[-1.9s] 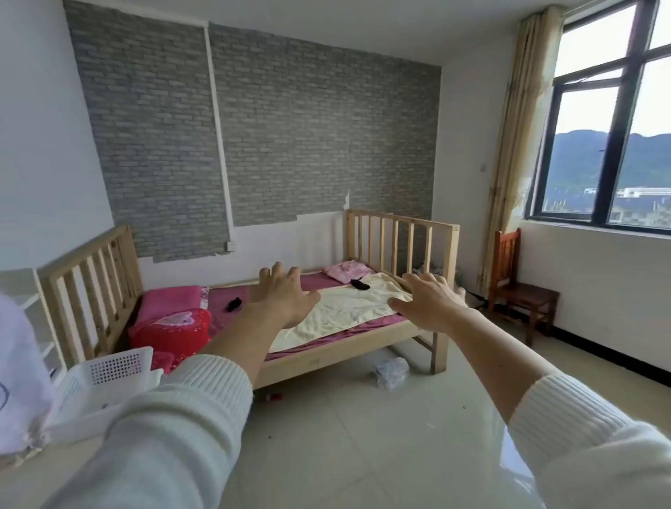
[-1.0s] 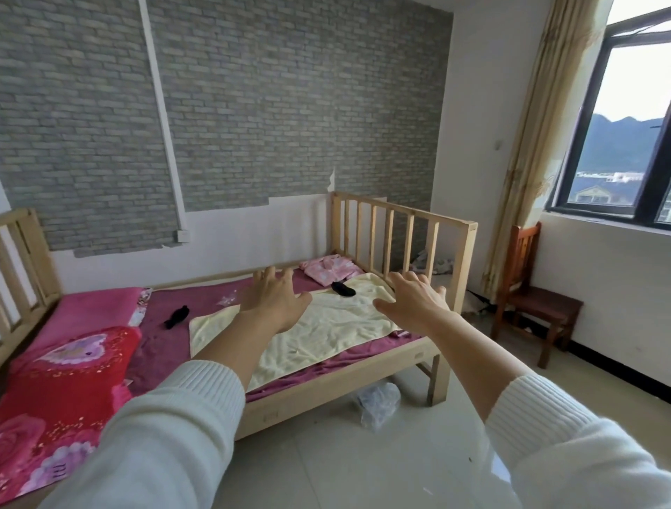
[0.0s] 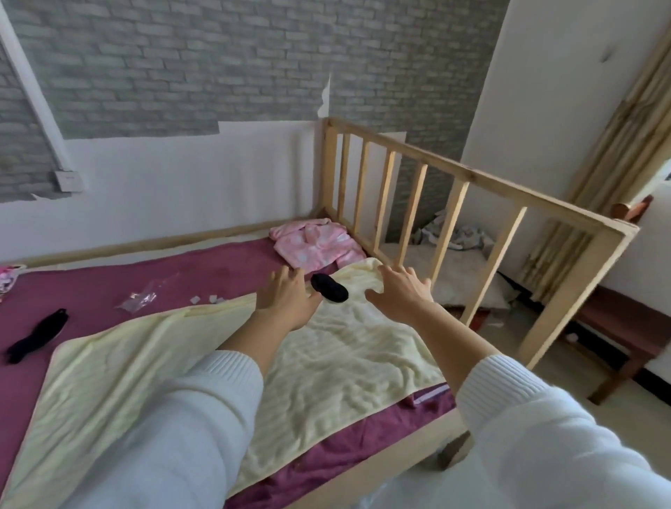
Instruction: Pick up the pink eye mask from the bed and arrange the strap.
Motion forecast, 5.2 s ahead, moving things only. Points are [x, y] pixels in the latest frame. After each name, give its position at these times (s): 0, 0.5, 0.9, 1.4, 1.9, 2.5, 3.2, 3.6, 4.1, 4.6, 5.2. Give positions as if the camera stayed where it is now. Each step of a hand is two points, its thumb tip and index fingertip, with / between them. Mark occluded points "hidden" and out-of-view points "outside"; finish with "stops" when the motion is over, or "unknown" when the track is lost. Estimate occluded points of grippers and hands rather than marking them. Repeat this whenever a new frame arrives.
pink eye mask with black back and strap: [329, 288] [329, 288] [329, 288] [329, 287] [327, 274] [330, 270] [309, 263] [323, 282] [303, 270] [286, 279] [285, 285]
left hand: [319, 289]/[300, 272] [329, 285]/[320, 280] [324, 293]/[317, 292] [320, 287]/[317, 291] [315, 278]/[314, 277] [318, 264]/[320, 274] [309, 264]/[308, 263] [312, 280]/[310, 275] [290, 272]/[290, 265] [278, 281]/[280, 274] [277, 286]/[270, 284]
right hand: [365, 289]/[380, 267] [361, 284]/[368, 276] [349, 291]/[355, 289] [338, 298]/[341, 294] [349, 268]/[346, 271] [346, 253]/[340, 260] [337, 247]/[334, 233] [341, 247]/[346, 252] [325, 238]/[314, 235] [294, 267]/[285, 249] [296, 281]/[293, 287]

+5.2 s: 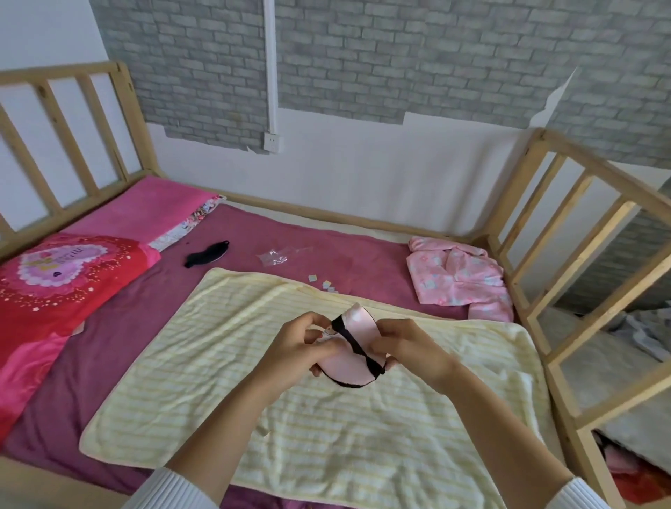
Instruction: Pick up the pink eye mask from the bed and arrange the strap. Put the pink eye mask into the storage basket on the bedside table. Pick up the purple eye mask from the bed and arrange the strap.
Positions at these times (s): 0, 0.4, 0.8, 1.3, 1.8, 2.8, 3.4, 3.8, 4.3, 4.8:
pink eye mask with black back and strap: [352, 347] [267, 340] [33, 388] outside outside outside stops
left hand: [341, 344]/[338, 335] [253, 342]/[261, 341] [10, 405]/[17, 404] outside outside outside [26, 335]/[37, 320] [121, 296]/[125, 288] [166, 292]/[159, 281] [170, 299]/[164, 292]
right hand: [369, 348]/[365, 350] [293, 322]/[282, 338] [64, 379]/[58, 376] outside outside outside [83, 319]/[97, 315] [175, 280]/[187, 277] [196, 269]/[203, 263] [200, 264]/[201, 258]

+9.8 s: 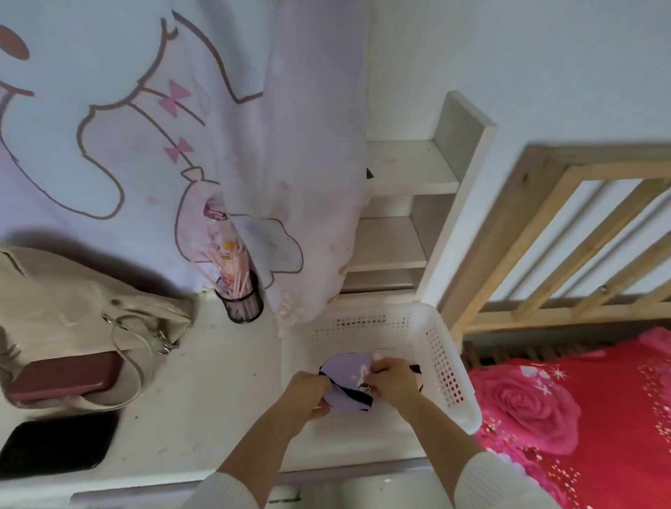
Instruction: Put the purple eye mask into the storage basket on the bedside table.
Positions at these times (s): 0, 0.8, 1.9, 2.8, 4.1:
purple eye mask with black back and strap: [347, 382] [348, 381] [353, 339] [310, 313] [346, 367]
left hand: [330, 389]/[335, 390] [329, 378]/[339, 371] [340, 320]/[348, 329] [312, 324]/[316, 307] [325, 375]/[340, 360]
right hand: [366, 377]/[378, 380] [359, 386]/[348, 378] [371, 341]/[367, 327] [384, 332]/[394, 345] [348, 330]/[351, 316]

